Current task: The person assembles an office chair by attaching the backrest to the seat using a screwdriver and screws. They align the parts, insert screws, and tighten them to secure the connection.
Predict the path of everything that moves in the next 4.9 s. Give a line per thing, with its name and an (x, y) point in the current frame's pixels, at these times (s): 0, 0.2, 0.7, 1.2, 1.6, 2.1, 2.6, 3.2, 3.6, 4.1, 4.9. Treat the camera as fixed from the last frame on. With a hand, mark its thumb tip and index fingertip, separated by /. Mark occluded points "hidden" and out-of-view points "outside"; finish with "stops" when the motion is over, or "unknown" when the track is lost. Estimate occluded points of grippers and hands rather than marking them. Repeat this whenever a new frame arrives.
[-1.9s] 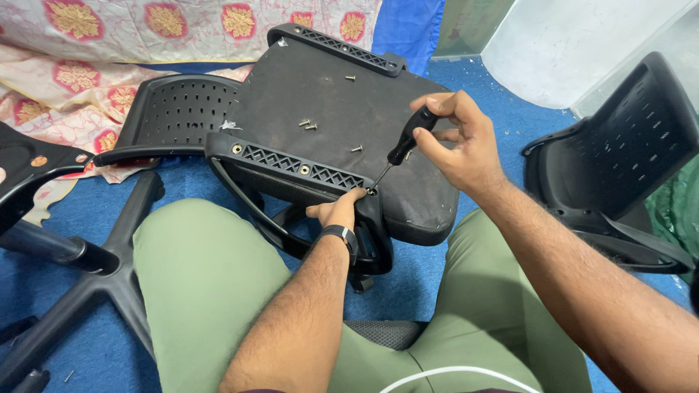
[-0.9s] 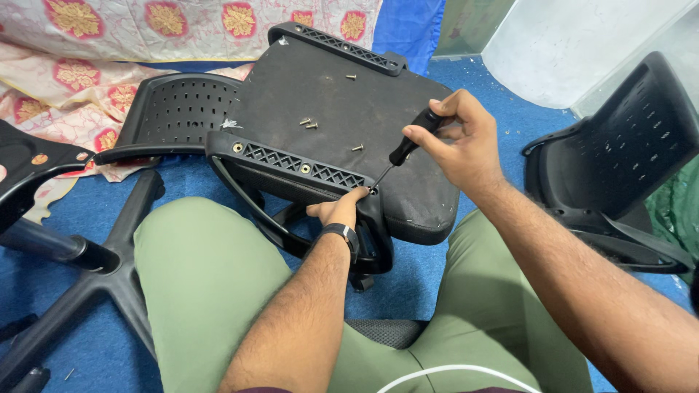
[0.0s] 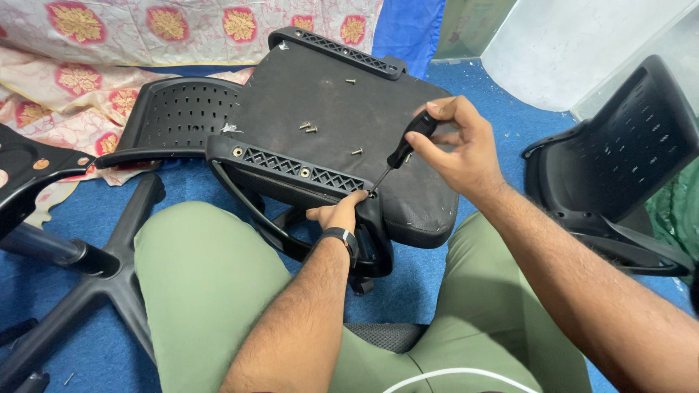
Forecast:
left hand: (364, 193)/(316, 205) (363, 194)/(317, 206) (364, 194)/(318, 206) (364, 193)/(317, 205) (364, 193)/(317, 206) (363, 193)/(316, 207) (364, 194)/(316, 206) (365, 213)/(345, 201) (375, 201)/(378, 174) (372, 195)/(374, 176) (372, 193)/(374, 181)
right hand: (412, 138)/(434, 117) (410, 138)/(429, 118) (407, 135)/(432, 122) (412, 137)/(431, 121) (415, 137)/(433, 121) (416, 139)/(430, 119) (409, 133)/(428, 116) (414, 136)/(434, 115) (407, 137)/(430, 117) (409, 146)/(424, 119) (405, 140)/(418, 121)

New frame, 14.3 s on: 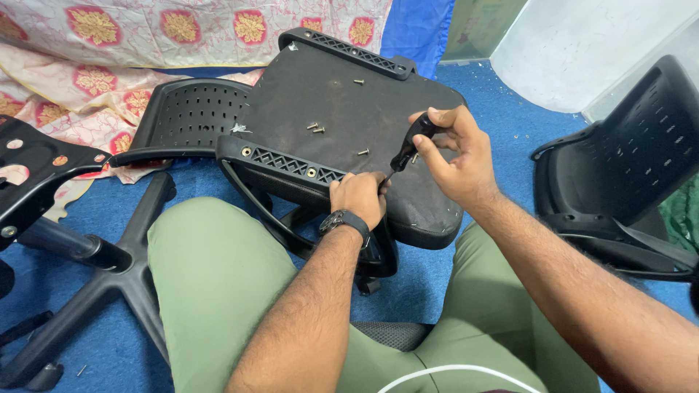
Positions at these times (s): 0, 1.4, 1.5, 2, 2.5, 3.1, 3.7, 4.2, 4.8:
left hand: (381, 195)/(387, 190) (421, 156)/(405, 127) (416, 156)/(405, 125) (416, 164)/(409, 130) (415, 162)/(410, 137) (408, 164)/(399, 142) (409, 163)/(402, 144) (413, 171)/(407, 144) (406, 162)/(404, 143)
right hand: (417, 141)/(432, 123) (403, 140)/(430, 128) (406, 142)/(428, 126) (405, 143)/(432, 128) (414, 136)/(444, 124) (416, 147)/(429, 108) (415, 148)/(421, 97) (407, 137)/(438, 121) (411, 149)/(424, 103)

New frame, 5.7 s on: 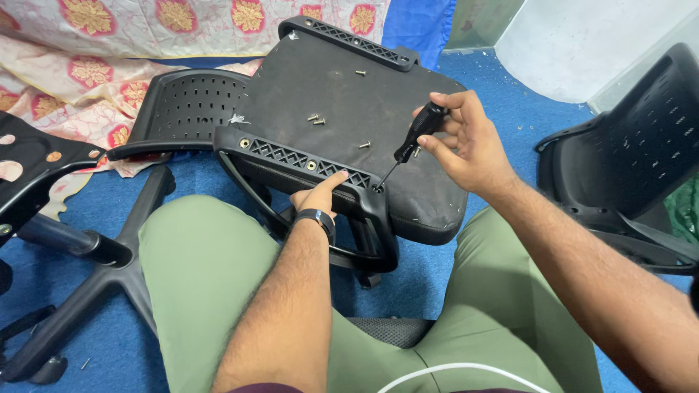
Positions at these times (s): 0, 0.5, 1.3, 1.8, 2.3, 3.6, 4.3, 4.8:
black-handled screwdriver: (411, 143) (413, 150) (434, 144) (441, 141) (430, 156) (435, 173) (391, 188) (381, 188)
black chair seat with armrests: (346, 128) (348, 132) (345, 131) (346, 134) (355, 128) (355, 141) (324, 141) (330, 140)
small metal screw: (378, 188) (387, 191) (400, 186) (405, 179) stops
small metal screw: (312, 117) (312, 117) (312, 117) (312, 117) (312, 117) (322, 157) (244, 167) (260, 218)
left hand: (344, 174)/(313, 183) (353, 180)/(320, 192) (361, 178)/(347, 202) (415, 203)/(404, 217) (393, 168)/(376, 184) (336, 160)/(333, 153) (262, 159)/(254, 152) (286, 199)/(284, 189)
right hand: (425, 142)/(435, 103) (405, 140)/(440, 122) (430, 128)/(468, 110) (454, 114)/(474, 83) (447, 135)/(438, 143) (419, 165)/(420, 169) (373, 183)/(381, 189) (365, 184)/(367, 184)

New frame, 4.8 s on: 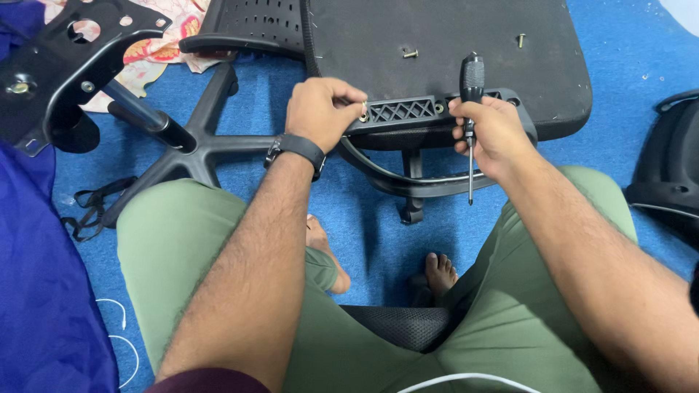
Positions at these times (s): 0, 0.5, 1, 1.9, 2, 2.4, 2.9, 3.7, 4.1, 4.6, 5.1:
black-handled screwdriver: (471, 116) (471, 120) (486, 120) (495, 107) (495, 106) (474, 120) (533, 98) (624, 100) (596, 127) (570, 138) (562, 145)
black chair seat with armrests: (435, 42) (435, 46) (437, 53) (435, 48) (436, 46) (441, 50) (442, 48) (439, 51) (430, 65) (435, 73) (430, 76)
small metal screw: (364, 109) (366, 112) (370, 117) (463, 59) (465, 56) (474, 46) (468, 52) (466, 51) (400, 46) (350, 43) hidden
left hand: (363, 108)/(363, 96) (360, 119)/(362, 112) (359, 137)/(358, 125) (435, 109)/(440, 98) (434, 108)/(439, 97) (433, 113)/(436, 104) (430, 113)/(432, 108) (424, 101)/(428, 97) (333, 47)/(330, 44) (337, 65)/(331, 57) (322, 62)/(315, 57)
right hand: (453, 108)/(455, 108) (452, 112)/(453, 111) (464, 116)/(466, 112) (465, 136)/(470, 105) (466, 137)/(470, 105) (460, 156)/(468, 110) (510, 90)/(518, 87) (599, 96)/(581, 91) (594, 118)/(598, 119) (610, 121)/(588, 133) (607, 127)/(586, 139)

